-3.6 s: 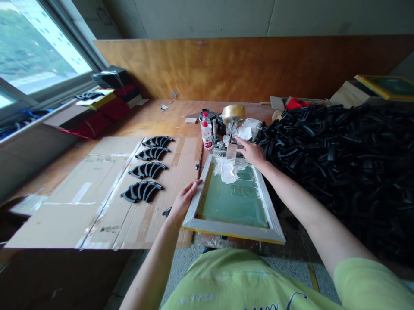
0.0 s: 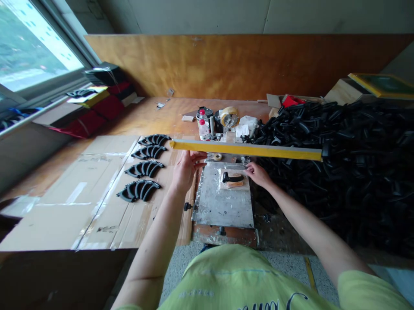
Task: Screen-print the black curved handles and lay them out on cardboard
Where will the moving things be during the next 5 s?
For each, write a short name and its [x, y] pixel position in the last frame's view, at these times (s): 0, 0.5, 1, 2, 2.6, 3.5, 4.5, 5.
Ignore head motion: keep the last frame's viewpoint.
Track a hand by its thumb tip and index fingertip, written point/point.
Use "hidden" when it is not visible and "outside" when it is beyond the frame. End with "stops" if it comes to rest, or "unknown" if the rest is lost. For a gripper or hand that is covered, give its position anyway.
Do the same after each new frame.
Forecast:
screen-printing frame with green mesh: [239, 150] [234, 153] [234, 153] [233, 185] [228, 192] [235, 172] [234, 149] [234, 149]
small wooden squeegee: [230, 136] [230, 136] [230, 136] [230, 136] [226, 180] [229, 141] stops
black curved handle: [232, 178] [179, 209] [155, 221] hidden [156, 222] stops
left hand: [190, 150]/[199, 148] [182, 208]/[190, 212] [161, 219]/[164, 231] [189, 172]/[199, 172] [202, 196]/[199, 188] [189, 162]/[197, 161] unknown
right hand: [247, 169]/[247, 165] [245, 189]/[239, 189] [278, 181]/[273, 176] [253, 171]/[249, 166] [233, 178]/[231, 180] [256, 149]/[254, 147] [274, 185]/[268, 183] [235, 181]/[229, 178]

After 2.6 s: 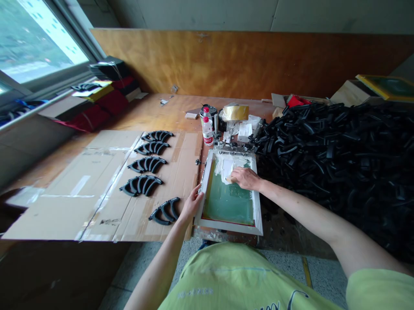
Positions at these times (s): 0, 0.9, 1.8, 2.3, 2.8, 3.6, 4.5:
screen-printing frame with green mesh: [230, 191] [238, 171] [238, 148] [238, 148] [234, 182] [230, 191] [243, 161]
small wooden squeegee: [230, 177] [234, 139] [234, 139] [234, 139] [234, 139] [233, 179] [232, 137]
left hand: [204, 193]/[201, 186] [194, 159]/[201, 158] unknown
right hand: [236, 177]/[233, 178] [259, 149]/[258, 146] [276, 186]/[269, 184] [237, 180]/[231, 177] [257, 168]/[252, 167] [236, 177]/[233, 180] [260, 153]/[259, 151]

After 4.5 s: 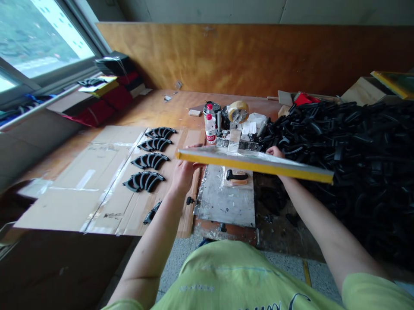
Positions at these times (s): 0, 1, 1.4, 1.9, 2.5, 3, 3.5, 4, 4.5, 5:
screen-printing frame with green mesh: [246, 161] [224, 149] [224, 149] [224, 149] [224, 149] [224, 149] [224, 149] [249, 148] [232, 191] [232, 189]
small wooden squeegee: [234, 138] [234, 138] [234, 138] [234, 138] [234, 138] [234, 138] [234, 138] [234, 138] [234, 138] [233, 178]
black curved handle: hidden [172, 205] [173, 204] [162, 205] [148, 202] stops
black curved handle: [167, 209] [167, 209] [165, 208] [158, 206] [141, 202] stops
black curved handle: [159, 213] [159, 213] [159, 213] [150, 207] [135, 198] [134, 203] stops
black curved handle: [149, 217] [149, 217] [145, 217] [140, 210] [126, 200] [126, 205] stops
black curved handle: [237, 176] [140, 235] [133, 225] [127, 217] [115, 206] [117, 211] stops
black curved handle: hidden hidden hidden hidden hidden [266, 192] [247, 175] hidden hidden hidden
left hand: [192, 148]/[201, 149] [145, 228]/[157, 236] [157, 218]/[153, 219] [163, 215]/[155, 209] [149, 207]/[136, 202] [184, 203]/[185, 199] [191, 188]/[192, 186] [189, 150]/[196, 148] [204, 190]/[202, 181] [205, 191]/[204, 185]
right hand: [263, 153]/[263, 150] [174, 213]/[176, 209] [175, 214]/[174, 212] [177, 211]/[172, 207] [213, 197]/[208, 197] [274, 192]/[265, 186] [253, 175]/[257, 174] [227, 184]/[225, 172] [247, 156]/[248, 144] [236, 175]/[236, 178]

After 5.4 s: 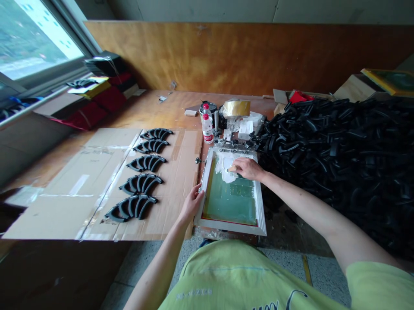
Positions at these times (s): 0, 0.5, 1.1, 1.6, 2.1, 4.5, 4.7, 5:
screen-printing frame with green mesh: [232, 190] [247, 155] [241, 147] [241, 147] [236, 182] [243, 147] stops
small wooden squeegee: [232, 169] [241, 139] stops
black curved handle: hidden [235, 176] [175, 204] [188, 218] stops
black curved handle: hidden hidden [270, 194] [239, 175] hidden hidden [168, 218] [168, 218]
black curved handle: hidden hidden hidden hidden hidden [270, 186] [268, 176] [237, 177]
left hand: [204, 191]/[202, 185] [190, 144]/[202, 146] [182, 202]/[183, 214] [189, 169]/[189, 173] [191, 170]/[201, 171] unknown
right hand: [232, 172]/[229, 170] [255, 162]/[255, 162] [267, 192]/[262, 188] [242, 178]/[238, 178] unknown

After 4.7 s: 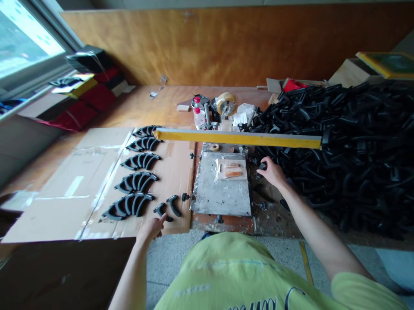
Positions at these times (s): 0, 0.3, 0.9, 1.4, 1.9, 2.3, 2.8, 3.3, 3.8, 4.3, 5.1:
screen-printing frame with green mesh: [234, 139] [234, 139] [228, 179] [225, 183] [225, 183] [230, 172] [238, 137] [238, 137] [238, 137] [228, 181] [225, 182]
small wooden squeegee: [226, 126] [226, 126] [226, 126] [218, 165] [218, 171] [222, 128] [222, 128] [222, 128] [222, 128] [222, 128] [215, 165]
black curved handle: [261, 166] [229, 169] hidden hidden hidden hidden [215, 173] [155, 218] stops
left hand: [170, 211]/[164, 223] [177, 173]/[177, 178] [187, 171]/[194, 169] [199, 187]/[197, 181] [197, 186]/[197, 181] [178, 162]/[191, 162] [211, 180]/[218, 184] [161, 218]/[166, 231] [171, 165]/[175, 169] [189, 174]/[195, 172] [198, 188]/[196, 182]
right hand: [258, 172]/[258, 164] [234, 170]/[230, 167] [253, 148]/[248, 146] [230, 165]/[226, 167] [227, 170]/[224, 169] [250, 137]/[249, 132] [223, 181]/[222, 180] [262, 187]/[260, 183] [230, 171]/[224, 170] [247, 141]/[246, 133] [230, 166]/[226, 166]

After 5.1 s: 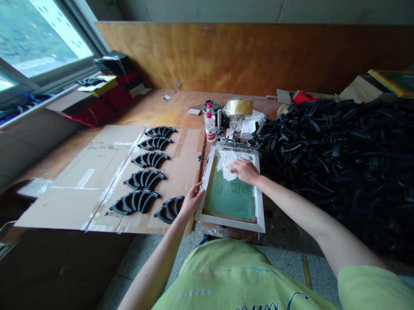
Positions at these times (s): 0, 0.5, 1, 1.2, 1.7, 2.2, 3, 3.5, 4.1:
screen-printing frame with green mesh: [232, 187] [237, 184] [248, 143] stops
small wooden squeegee: [231, 168] [242, 136] [242, 136] [242, 136] hidden hidden hidden hidden hidden
black curved handle: hidden hidden [235, 172] [208, 190] [151, 227] [153, 226] [154, 223] [152, 221] [151, 221]
black curved handle: hidden hidden hidden hidden hidden hidden [230, 175] [222, 174] [220, 176]
left hand: [205, 190]/[203, 184] [198, 174]/[201, 172] [212, 166]/[217, 168] [214, 192]/[220, 198] [155, 223]/[164, 229] [157, 222]/[165, 235] [174, 219]/[177, 228] [169, 222]/[170, 220] [167, 219]/[166, 215]
right hand: [237, 171]/[233, 171] [247, 141]/[248, 129] [239, 177]/[238, 174] [226, 194]/[222, 191] [277, 189]/[275, 187] [275, 188]/[276, 184] [238, 176]/[235, 172] [226, 180]/[223, 176] [180, 221]/[173, 214]

